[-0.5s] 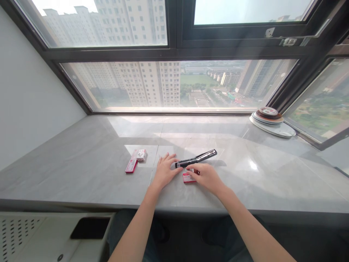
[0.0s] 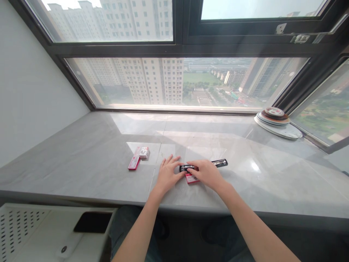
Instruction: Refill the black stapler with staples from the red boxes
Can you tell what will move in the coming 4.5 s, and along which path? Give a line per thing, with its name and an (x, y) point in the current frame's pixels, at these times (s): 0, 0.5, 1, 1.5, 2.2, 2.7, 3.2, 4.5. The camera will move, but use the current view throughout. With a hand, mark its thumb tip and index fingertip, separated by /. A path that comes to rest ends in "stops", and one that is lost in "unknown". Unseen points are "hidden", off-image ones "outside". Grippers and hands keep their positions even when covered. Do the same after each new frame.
black stapler: (202, 165) (203, 166) (194, 164) (194, 161) (195, 166) stops
red staple box: (134, 163) (134, 163) (134, 163) (134, 163) (134, 163) (135, 163) (177, 172) (191, 175)
red staple box: (137, 151) (137, 151) (137, 151) (137, 151) (137, 151) (137, 151) (137, 151) (139, 170)
left hand: (185, 172)/(186, 167) (185, 172)/(186, 167) (185, 172)/(186, 167) (178, 170)/(187, 161) (189, 182)/(191, 163) (141, 164)/(129, 159) (179, 179)/(176, 166) (143, 176)/(139, 165)
right hand: (190, 168)/(188, 166) (203, 171)/(203, 175) (195, 165)/(197, 162) (194, 163)/(196, 161) (197, 166)/(195, 162) stops

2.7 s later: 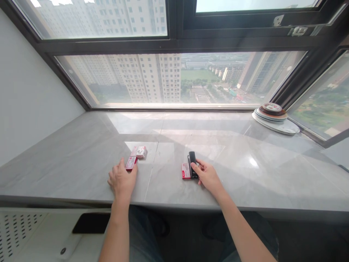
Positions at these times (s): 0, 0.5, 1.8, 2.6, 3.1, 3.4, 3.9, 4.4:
black stapler: (193, 164) (193, 165) (193, 164) (194, 166) (194, 165) (194, 164) (234, 162) (261, 161)
red staple box: (131, 163) (174, 171) (187, 174) (187, 174) hidden hidden hidden hidden
red staple box: (135, 151) (135, 151) (136, 170) (187, 169) (187, 169) (187, 170) (230, 168) (254, 166)
small white patterned box: (142, 152) (142, 152) (142, 152) (142, 152) (174, 153) (186, 157) (223, 155) (244, 154)
left hand: (137, 164)/(125, 158) (176, 178)/(173, 165) (139, 176)/(136, 165) (172, 158)/(170, 152) (175, 149)/(173, 152) (183, 154)/(183, 154) (223, 155)/(212, 148) (240, 154)/(228, 147)
right hand: (194, 164)/(194, 160) (194, 164)/(193, 160) (194, 165)/(194, 161) (202, 165)/(202, 161) (190, 181)/(191, 165) (191, 181)/(190, 167) (233, 177)/(232, 173) (269, 176)/(269, 158)

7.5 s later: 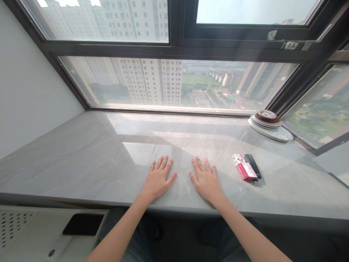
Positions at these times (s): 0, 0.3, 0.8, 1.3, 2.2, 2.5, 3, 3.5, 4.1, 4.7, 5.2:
black stapler: (253, 166) (253, 166) (253, 166) (253, 166) (253, 166) (251, 167) (186, 165) (196, 168) (196, 168) (195, 170) (180, 171)
red staple box: hidden hidden hidden hidden hidden hidden hidden hidden (171, 169) (175, 164) (179, 172)
red staple box: (247, 171) (247, 171) (247, 171) (247, 171) (247, 171) (244, 171) (180, 168) (173, 164) (150, 163) (149, 171) (149, 171)
small white patterned box: (238, 159) (238, 159) (238, 159) (238, 159) (238, 159) (236, 159) (180, 156) (173, 156) (175, 151) stops
left hand: (175, 174)/(174, 160) (175, 175)/(174, 160) (175, 175)/(175, 160) (175, 175)/(174, 160) (177, 174)/(175, 160) (176, 174)/(175, 160) (170, 168)/(170, 159) (176, 165)/(171, 153) (155, 160)/(154, 154) (178, 169)/(174, 158) (184, 191)/(185, 176)

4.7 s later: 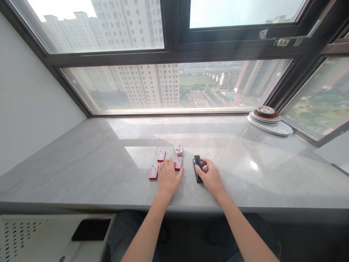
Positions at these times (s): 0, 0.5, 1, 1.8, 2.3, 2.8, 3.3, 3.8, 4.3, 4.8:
black stapler: (198, 168) (183, 169) (198, 166) (199, 167) (199, 165) (198, 167) (198, 167) (198, 165) (183, 166) (188, 162)
red staple box: (178, 164) (182, 171) (187, 179) (192, 178) (184, 179) (184, 179) (189, 178) (189, 178) (188, 178) (163, 171)
left hand: (181, 168)/(177, 158) (188, 189)/(189, 175) (182, 185)/(184, 176) (181, 185)/(184, 176) (180, 185)/(184, 173) (180, 184)/(183, 173) (181, 176)/(181, 183) (190, 180)/(187, 170) (191, 183)/(187, 176) (165, 171)/(161, 173)
right hand: (198, 166)/(200, 161) (180, 170)/(181, 165) (221, 161)/(216, 164) (199, 171)/(198, 171) (182, 167)/(182, 167) (187, 182)/(185, 183) (197, 177)/(198, 183) (211, 164)/(208, 159) (185, 169)/(186, 165) (191, 164)/(191, 160)

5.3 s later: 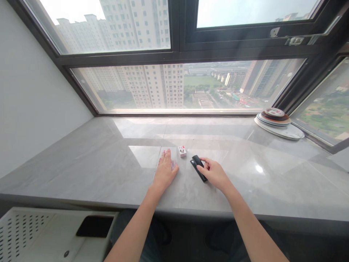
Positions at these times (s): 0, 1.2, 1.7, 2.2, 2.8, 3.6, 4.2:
black stapler: (198, 168) (149, 160) stops
small white patterned box: (182, 151) (144, 155) stops
left hand: (176, 165)/(171, 150) (145, 162)/(147, 156) (157, 166)/(161, 160) (188, 176)/(188, 163) (189, 176)/(188, 164) unknown
right hand: (199, 167)/(199, 161) (148, 162)/(149, 159) (193, 170)/(193, 156) (201, 175)/(202, 162) (201, 176)/(202, 162) unknown

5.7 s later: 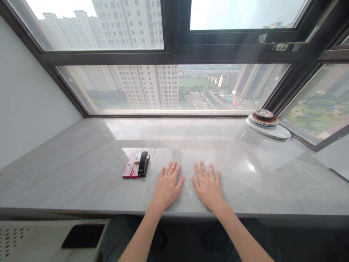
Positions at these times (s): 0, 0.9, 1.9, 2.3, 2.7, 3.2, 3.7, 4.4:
black stapler: (143, 164) (143, 164) (182, 163) (194, 162) stops
red staple box: (135, 171) (135, 171) (135, 171) (135, 171) (135, 171) (173, 181) (194, 181) (189, 179)
left hand: (182, 178)/(183, 166) (183, 185)/(183, 170) (185, 183)/(186, 170) (182, 179)/(181, 167) (159, 172)/(156, 164) (169, 186)/(174, 178) (185, 185)/(187, 172) (184, 186)/(187, 171)
right hand: (195, 179)/(196, 165) (187, 173)/(192, 162) (180, 164)/(177, 158) (211, 151)/(206, 146) (222, 170)/(221, 164) (192, 182)/(190, 184) (199, 178)/(203, 185) (193, 179)/(193, 180)

